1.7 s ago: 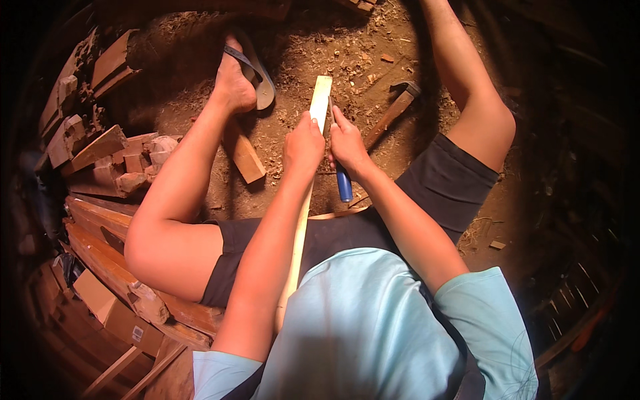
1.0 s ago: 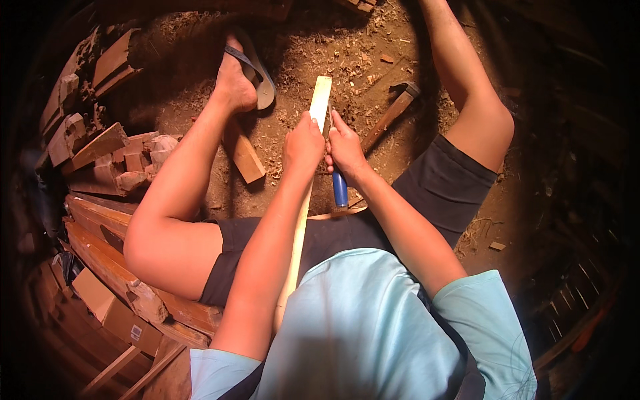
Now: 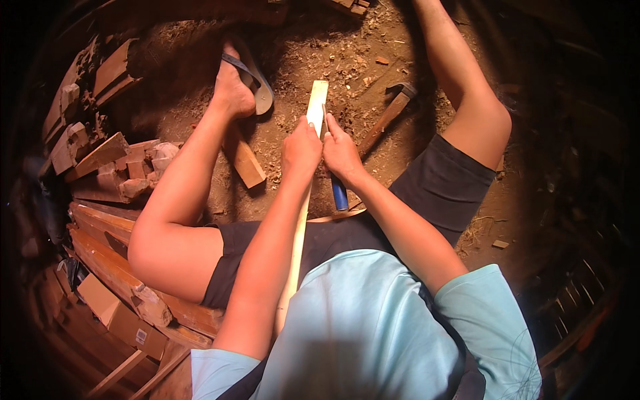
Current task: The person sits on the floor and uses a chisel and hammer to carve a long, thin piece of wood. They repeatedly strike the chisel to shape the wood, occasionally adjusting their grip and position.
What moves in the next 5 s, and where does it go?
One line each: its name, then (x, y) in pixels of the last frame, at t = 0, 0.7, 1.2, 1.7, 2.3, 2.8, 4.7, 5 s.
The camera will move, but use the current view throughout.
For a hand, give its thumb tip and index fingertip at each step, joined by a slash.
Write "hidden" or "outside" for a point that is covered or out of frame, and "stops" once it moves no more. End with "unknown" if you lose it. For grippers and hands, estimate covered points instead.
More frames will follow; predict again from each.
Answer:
blue-handled chisel: (334, 169) (335, 170) (338, 162) (337, 160) (337, 165) (340, 169) (338, 167) (336, 156)

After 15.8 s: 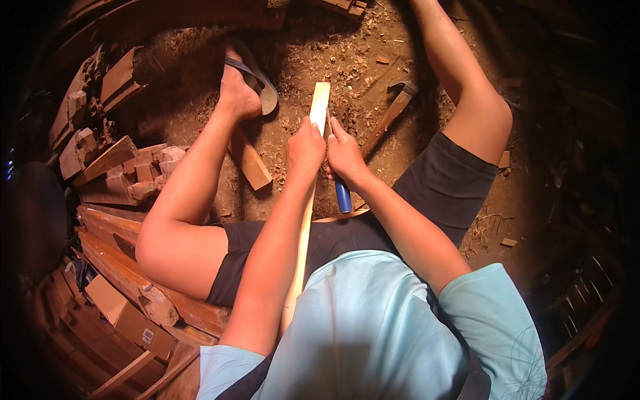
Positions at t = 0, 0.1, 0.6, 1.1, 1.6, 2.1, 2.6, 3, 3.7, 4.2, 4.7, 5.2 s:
blue-handled chisel: (338, 171) (337, 167) (338, 155) (337, 171) (335, 168) (335, 171) (333, 167) (332, 174) (337, 166) (338, 170) (338, 155) (337, 168)
right hand: (331, 135)/(333, 118) (330, 133)/(332, 115) (332, 119)/(334, 103) (331, 135)/(332, 115) (329, 133)/(333, 113) (329, 134)/(332, 117) (329, 133)/(331, 119) (330, 135)/(334, 119) (330, 129)/(332, 112) (331, 131)/(331, 115) (331, 123)/(333, 107) (329, 130)/(330, 111)

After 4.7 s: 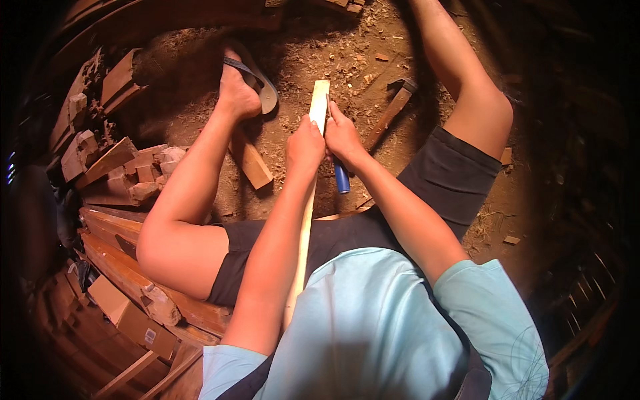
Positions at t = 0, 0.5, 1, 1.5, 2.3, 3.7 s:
long thin pale wooden strip: (309, 205) (308, 206) (310, 205) (307, 206) (307, 204) (322, 203)
blue-handled chisel: (337, 154) (337, 167) (336, 154) (337, 168) (335, 163) (335, 131)
left hand: (312, 122)/(311, 120) (311, 123)/(309, 120) (313, 123)/(313, 124) (310, 123)/(309, 123) (311, 121)/(310, 118) (317, 128)/(314, 133)
right hand: (329, 122)/(330, 106) (328, 128)/(328, 110) (329, 121)/(329, 104) (329, 130)/(329, 114) (324, 124)/(325, 105) (325, 341)/(307, 342)

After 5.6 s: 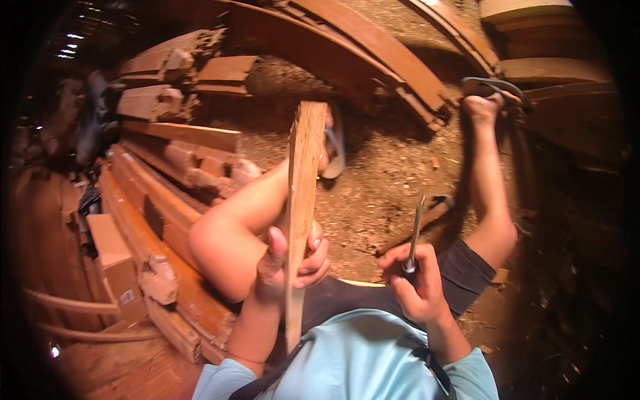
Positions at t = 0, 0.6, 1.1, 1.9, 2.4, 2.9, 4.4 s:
long thin pale wooden strip: (301, 210) (318, 215) (319, 218) (322, 217) (356, 236) (345, 236) (398, 129)
blue-handled chisel: (412, 255) (347, 255) (342, 252) (343, 250) (372, 239) (415, 222) (445, 248)
left hand: (271, 225)/(318, 242) (298, 222)/(325, 232) (297, 225)/(326, 237) (303, 222)/(327, 237) (339, 239)/(343, 252) (356, 253)/(338, 244) (388, 190)/(392, 189)
right hand: (392, 275)/(399, 254) (344, 273)/(343, 238) (352, 268)/(350, 236) (345, 273)/(343, 225) (375, 234)/(388, 191) (411, 204)/(423, 195) (434, 232)/(432, 224)

